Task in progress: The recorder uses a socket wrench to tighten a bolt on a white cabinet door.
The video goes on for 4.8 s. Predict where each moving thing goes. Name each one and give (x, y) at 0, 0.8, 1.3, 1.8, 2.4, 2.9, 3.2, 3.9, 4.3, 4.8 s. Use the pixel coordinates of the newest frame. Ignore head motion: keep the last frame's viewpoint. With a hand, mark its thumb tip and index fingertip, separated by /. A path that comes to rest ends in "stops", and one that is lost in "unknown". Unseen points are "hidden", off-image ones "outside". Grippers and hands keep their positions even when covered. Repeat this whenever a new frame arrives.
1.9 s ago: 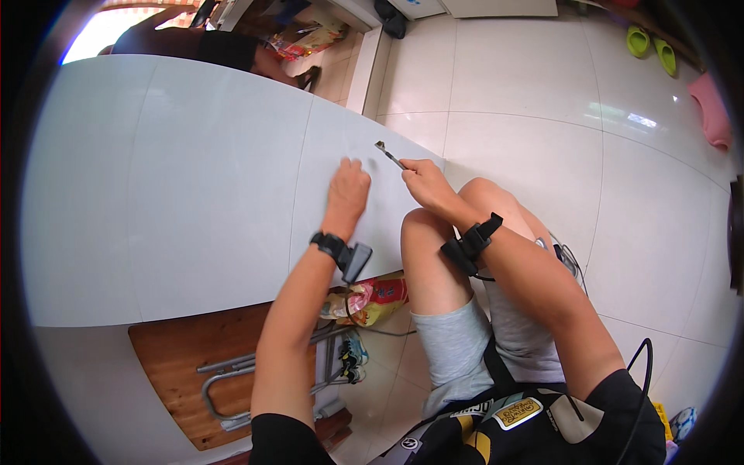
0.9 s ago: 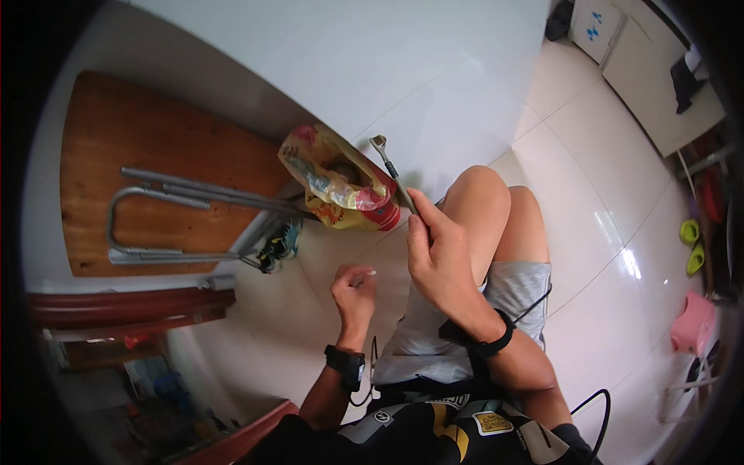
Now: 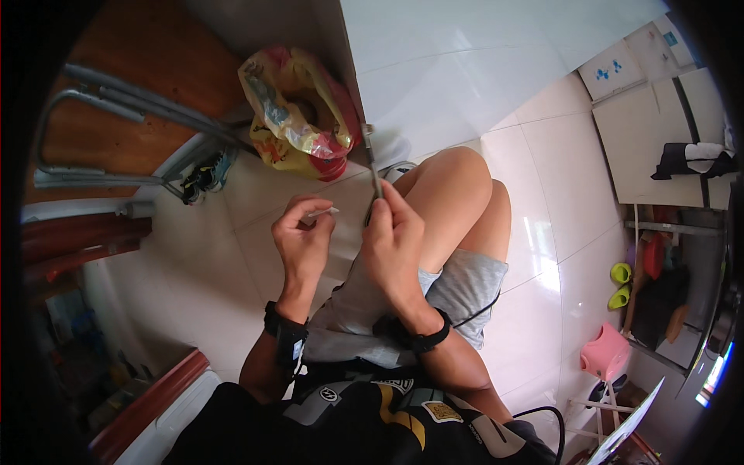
metal scraper tool with black grip band: (375, 172) (388, 159) (391, 155) (395, 151) (449, 154) (407, 144) (404, 138) (514, 152) (434, 132) (444, 118)
small white tissue wad: (323, 212) (333, 213) (331, 210) (336, 199) hidden hidden hidden hidden hidden hidden
left hand: (326, 216)/(329, 207) (336, 214)/(340, 206) (334, 211)/(337, 203) (341, 205)/(340, 193) (385, 160)/(383, 159) (313, 251)/(317, 251) (315, 250)/(320, 248) (406, 140)/(407, 141) (362, 185)/(366, 187) (308, 229)/(314, 228)
right hand: (376, 195)/(370, 177) (394, 174)/(389, 167) (394, 167)/(386, 163) (397, 167)/(394, 163) (437, 191)/(444, 164) (400, 159)/(405, 141) (398, 160)/(408, 139) (503, 186)/(509, 158) (434, 155)/(430, 135) (433, 132)/(426, 113)

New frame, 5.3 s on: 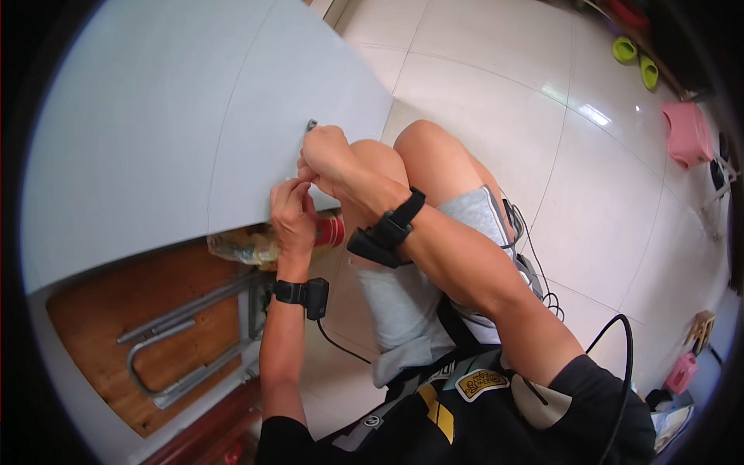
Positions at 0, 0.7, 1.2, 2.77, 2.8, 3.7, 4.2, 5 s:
metal scraper tool with black grip band: (310, 127) (330, 95) (341, 72) (353, 74) (358, 73) (339, 112) (339, 126) (341, 140)
small white tissue wad: (289, 180) hidden hidden (325, 273) (326, 273) (353, 285) hidden hidden
left hand: (303, 194)/(306, 186) (307, 119)/(313, 114) (314, 69)/(317, 71) (331, 272)/(332, 269) (330, 275)/(332, 271) (352, 290)/(351, 285) (314, 150)/(317, 149) (354, 256)/(355, 254)
right hand: (309, 143)/(301, 143) (340, 97)/(330, 96) (350, 85)/(340, 75) (359, 88)/(351, 80) (362, 85)/(355, 76) (352, 108)/(341, 112) (358, 116)/(345, 124) (350, 127)/(342, 137)

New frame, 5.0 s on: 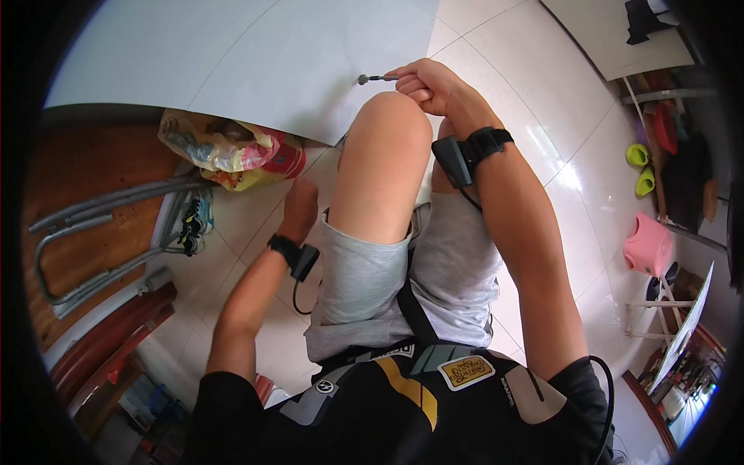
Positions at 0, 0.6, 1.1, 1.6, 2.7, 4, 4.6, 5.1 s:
metal scraper tool with black grip band: (379, 78) (348, 97) (334, 112) (323, 125) (417, 29) (258, 118) (266, 113) (302, 79)
small white tissue wad: hidden hidden hidden (311, 188) hidden (286, 184) (282, 179) (281, 176)
left hand: (313, 196)/(315, 195) (312, 232)/(314, 231) (319, 222)/(320, 220) (311, 189)/(311, 183) (296, 258)/(299, 255) (286, 192)/(284, 190) (283, 187)/(280, 187) (281, 185)/(277, 184)
right hand: (399, 72)/(381, 75) (376, 96)/(359, 103) (365, 101)/(351, 108) (361, 131)/(343, 120) (473, 54)/(432, 32) (295, 157)/(278, 119) (301, 148)/(283, 119) (329, 122)/(315, 92)

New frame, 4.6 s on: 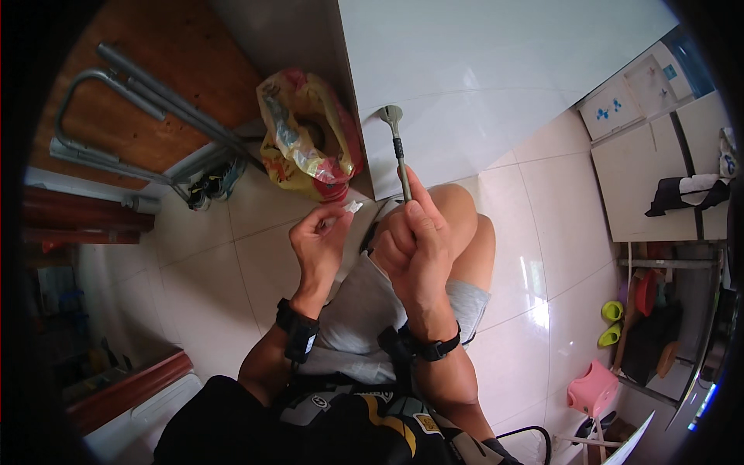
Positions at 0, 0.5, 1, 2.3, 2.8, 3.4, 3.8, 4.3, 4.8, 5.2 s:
metal scraper tool with black grip band: (400, 157) (434, 150) (413, 151) (403, 152) (410, 147) (395, 152) (441, 146) (387, 154) (379, 155) (428, 148)
right hand: (415, 202)/(403, 169) (440, 195)/(432, 164) (426, 198)/(415, 164) (401, 203)/(416, 161) (400, 201)/(413, 160) (393, 201)/(405, 161) (420, 191)/(428, 157) (388, 205)/(397, 161) (386, 206)/(392, 162) (410, 196)/(421, 157)

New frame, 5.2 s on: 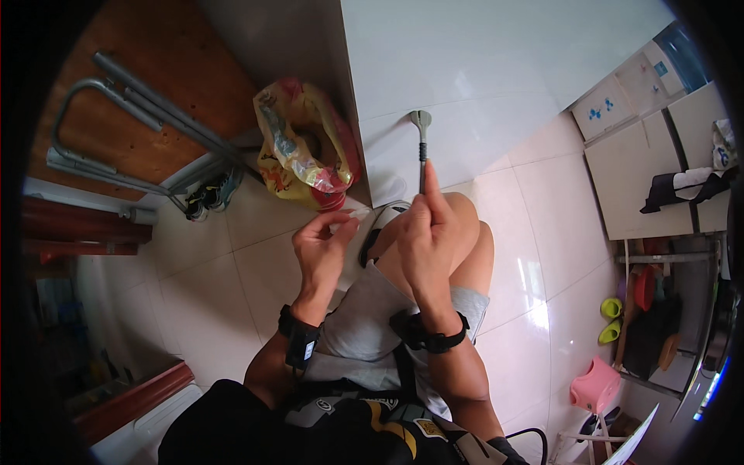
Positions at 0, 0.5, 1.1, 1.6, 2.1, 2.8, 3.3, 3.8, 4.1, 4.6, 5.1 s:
metal scraper tool with black grip band: (423, 156) (430, 152) (449, 145) (458, 134) (426, 141) (469, 116) (537, 115) (535, 108) (560, 103) (487, 127) (469, 193)
small white tissue wad: (355, 215) (339, 209) (341, 205) (345, 210) (368, 160) (342, 223) (331, 251) (330, 249) (327, 250) (342, 202) (480, 118)
left hand: (353, 222)/(347, 215) (342, 214)/(337, 210) (340, 214)/(334, 208) (341, 219)/(335, 213) (360, 168)/(366, 168) (372, 185)/(379, 184) (327, 253)/(334, 251) (325, 249)/(330, 247) (325, 252)/(331, 250) (332, 213)/(341, 212) (465, 122)/(473, 126)
right hand: (407, 203)/(416, 165) (409, 202)/(418, 169) (434, 192)/(450, 160) (440, 194)/(459, 156) (415, 205)/(434, 160) (451, 184)/(465, 146) (515, 152)/(532, 131) (515, 150)/(531, 121) (538, 133)/(546, 115) (470, 181)/(485, 146) (453, 232)/(471, 204)

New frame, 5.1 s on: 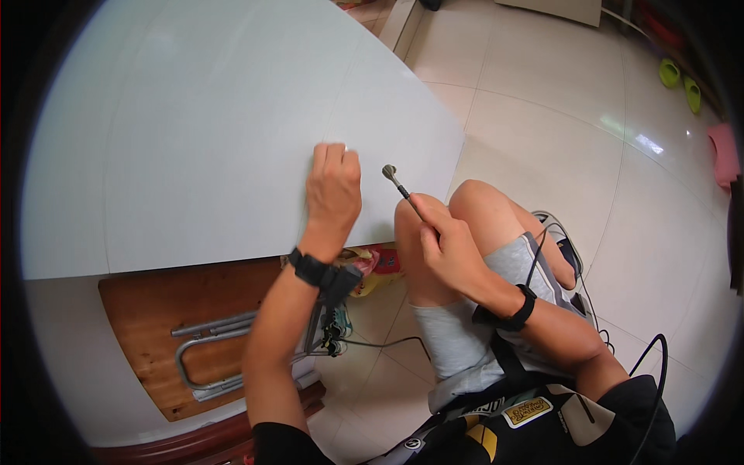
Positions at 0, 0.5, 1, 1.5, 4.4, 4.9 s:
metal scraper tool with black grip band: (405, 193) (432, 170) (372, 239) (338, 234) (365, 163) (368, 145)
small white tissue wad: (346, 149) (374, 235) (392, 289) (420, 325) (407, 289) (407, 289)
left hand: (344, 165)/(350, 159) (375, 73)/(373, 78) (389, 296)/(393, 292) (421, 329)/(421, 326) (406, 294)/(406, 294) (408, 294)/(407, 295)
right hand: (428, 228)/(416, 197) (442, 205)/(437, 177) (404, 265)/(384, 235) (364, 268)/(351, 241) (387, 199)/(376, 180) (389, 178)/(377, 158)

